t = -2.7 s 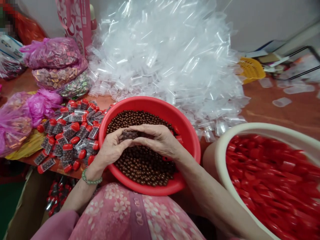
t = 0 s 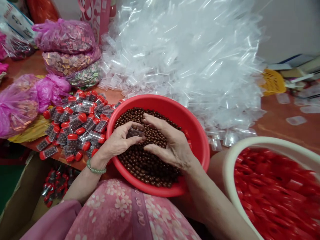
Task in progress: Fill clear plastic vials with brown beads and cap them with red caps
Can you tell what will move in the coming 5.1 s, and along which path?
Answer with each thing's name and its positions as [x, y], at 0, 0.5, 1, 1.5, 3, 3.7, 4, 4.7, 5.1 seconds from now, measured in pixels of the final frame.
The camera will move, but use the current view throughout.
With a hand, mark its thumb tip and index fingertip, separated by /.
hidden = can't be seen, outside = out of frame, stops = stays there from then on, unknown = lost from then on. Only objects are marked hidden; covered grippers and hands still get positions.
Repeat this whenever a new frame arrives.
clear plastic vial: [135, 132] [137, 137] [138, 136] [132, 131] [133, 132] [128, 131] [132, 134] [129, 132] [131, 137]
red cap: hidden hidden hidden hidden [149, 136] [147, 134] [143, 134] [154, 122] [137, 120]
left hand: [144, 140]/[145, 130] [147, 149]/[148, 136] [146, 148]/[151, 134] [144, 140]/[144, 131] [148, 141]/[144, 129] [146, 135]/[141, 131] [150, 140]/[144, 136] [139, 143]/[145, 129] [131, 147]/[146, 132]
right hand: [139, 148]/[138, 120] [138, 145]/[137, 132] [139, 144]/[147, 135] [170, 125]/[173, 124] [148, 132]/[148, 131] [157, 136]/[158, 130] [148, 137]/[144, 131] [153, 124]/[154, 120] [138, 122]/[138, 119]

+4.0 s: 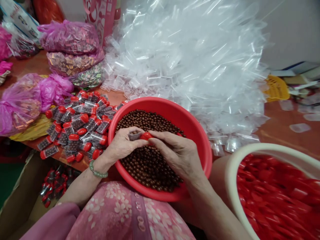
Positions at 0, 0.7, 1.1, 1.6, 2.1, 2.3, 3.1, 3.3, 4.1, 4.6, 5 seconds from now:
clear plastic vial: [135, 135] [132, 134] [134, 139] [137, 137] [139, 135] [138, 136] [135, 137] [134, 136] [94, 159] hidden hidden
red cap: [146, 136] [158, 125] [141, 122] [138, 126] [143, 129] [142, 130] [136, 131] [136, 130] [95, 153] hidden hidden
left hand: [154, 143]/[147, 138] [142, 145]/[149, 131] [133, 149]/[150, 134] [147, 146]/[154, 143] [150, 140]/[148, 142] [151, 140]/[147, 143] [148, 139]/[151, 140] [147, 139]/[149, 139] [101, 160]/[105, 156] unknown
right hand: [151, 139]/[147, 134] [157, 127]/[158, 123] [142, 124]/[142, 121] [139, 128]/[138, 124] [143, 132]/[142, 129] [142, 137]/[141, 131] [133, 145]/[132, 127] [132, 144]/[131, 124] [171, 137]/[170, 129] [153, 138]/[159, 139] [141, 144]/[144, 147]

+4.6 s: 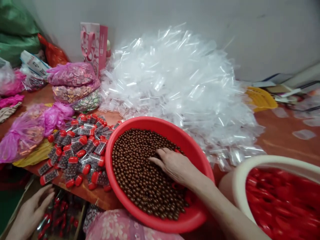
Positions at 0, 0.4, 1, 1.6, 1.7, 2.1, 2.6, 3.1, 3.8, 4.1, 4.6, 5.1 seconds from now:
clear plastic vial: hidden hidden hidden [152, 147] [152, 151] [150, 153] [149, 148] [145, 144] [153, 151] [146, 145] [142, 141] [138, 140]
handful of brown beads: hidden hidden [161, 160] [177, 140] [172, 141] [166, 143] [166, 142] hidden hidden hidden hidden hidden
right hand: [151, 157]/[158, 158] [139, 164]/[143, 168] [155, 145]/[149, 154] [181, 119]/[171, 133] [180, 118]/[168, 132] [176, 120]/[164, 132] [175, 125]/[163, 135] [151, 148]/[151, 143] [153, 154]/[158, 142] [158, 152]/[162, 138] [145, 162]/[141, 160] [144, 164]/[140, 157]

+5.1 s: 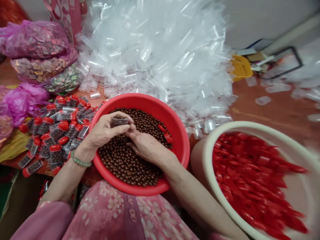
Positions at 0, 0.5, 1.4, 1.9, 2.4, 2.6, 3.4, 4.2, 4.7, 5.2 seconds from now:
clear plastic vial: [119, 122] [121, 124] [126, 131] [127, 137] [126, 139] [126, 140] [123, 134] [118, 124] [122, 127] [124, 130]
red cap: [166, 133] [160, 131] [150, 127] [153, 129] [142, 134] [141, 135] [136, 124] [134, 119] [131, 119] [133, 116]
left hand: [134, 130]/[133, 124] [132, 134]/[132, 120] [134, 137]/[137, 131] [135, 145]/[138, 139] [133, 151]/[136, 144] [133, 153]/[136, 145] [121, 123]/[134, 129] [127, 132]/[127, 121] [129, 133]/[131, 124] [132, 133]/[136, 125]
right hand: [129, 144]/[125, 138] [166, 128]/[163, 129] [160, 116]/[161, 117] [137, 141]/[136, 129] [132, 144]/[138, 142] [131, 146]/[140, 143] [130, 112]/[127, 113] [130, 123]/[133, 120] [131, 123]/[129, 116] [132, 119]/[132, 109]

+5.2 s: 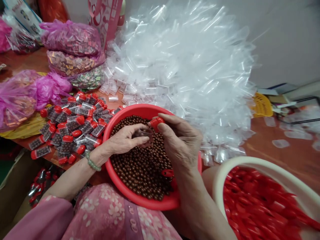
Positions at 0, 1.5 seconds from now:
red cap: [156, 123] [141, 129]
left hand: [151, 139]/[155, 133] [152, 139]/[143, 143]
right hand: [156, 125]/[158, 116] [130, 147]/[136, 122]

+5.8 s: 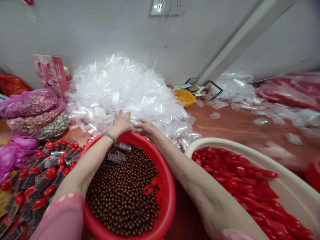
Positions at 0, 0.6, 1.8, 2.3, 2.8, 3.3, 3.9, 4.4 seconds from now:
bunch of empty clear vials: hidden [134, 122] [123, 151] stops
clear plastic vial: hidden hidden [120, 182] [118, 185] [116, 187] [112, 182] [115, 184] [113, 187]
red cap: hidden hidden hidden hidden hidden hidden [141, 185] [123, 188]
left hand: [130, 127]/[131, 113] [124, 127]/[130, 116] [125, 187]/[121, 150] [108, 184]/[113, 174] [109, 189]/[116, 172] [117, 189]/[121, 179] [122, 189]/[124, 185] [126, 192]/[124, 179]

